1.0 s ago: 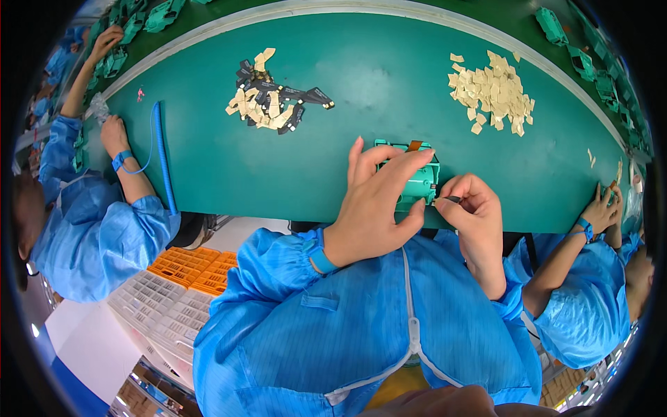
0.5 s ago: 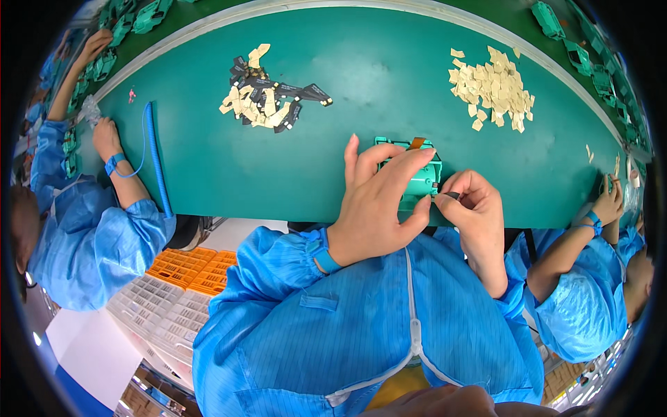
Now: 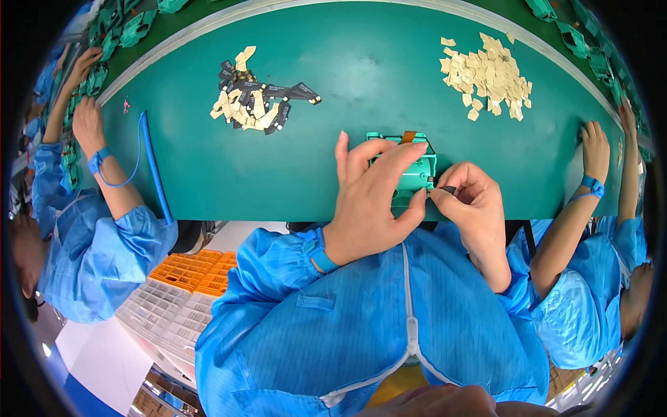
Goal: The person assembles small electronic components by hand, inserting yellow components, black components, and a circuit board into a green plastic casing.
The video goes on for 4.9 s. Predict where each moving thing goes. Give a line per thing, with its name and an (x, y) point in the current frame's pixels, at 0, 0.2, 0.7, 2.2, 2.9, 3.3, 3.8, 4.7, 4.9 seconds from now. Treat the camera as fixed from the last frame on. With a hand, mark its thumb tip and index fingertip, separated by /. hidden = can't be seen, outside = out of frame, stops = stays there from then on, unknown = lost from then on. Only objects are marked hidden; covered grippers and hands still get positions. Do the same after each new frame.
green plastic casing: (402, 168) (404, 167) (405, 170) (433, 196) (445, 195) stops
black flexible strip: (445, 190) (444, 189) (443, 189) (420, 202) (417, 203) (417, 202) (413, 207) stops
left hand: (414, 194)/(422, 147) (415, 193)/(422, 147) (412, 194)/(419, 150) (397, 221)/(400, 151) (397, 215)/(397, 159) (394, 213)/(397, 161) (388, 211)/(391, 162) stops
right hand: (434, 193)/(446, 193) (433, 191)/(446, 192) (432, 194)/(444, 193) (422, 208)/(428, 208) (424, 208)/(425, 209) (423, 209)/(425, 208) (421, 214)/(417, 210) (419, 215)/(425, 215) (420, 216)/(428, 213)

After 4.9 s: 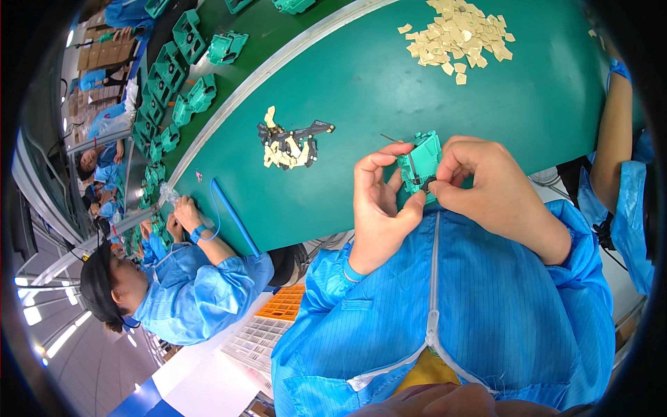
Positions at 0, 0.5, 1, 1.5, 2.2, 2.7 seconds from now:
green plastic casing: (420, 164) (415, 168) (402, 167) (361, 141) outside outside
left hand: (418, 198)/(396, 154) (415, 203)/(386, 163) (423, 194)/(394, 153) (426, 164)/(396, 125) (308, 186)/(288, 181) (318, 158)/(301, 151)
right hand: (439, 191)/(448, 187) (431, 183)/(445, 157) (436, 161)/(443, 138) (419, 152)/(426, 103) outside (329, 121)/(328, 111)

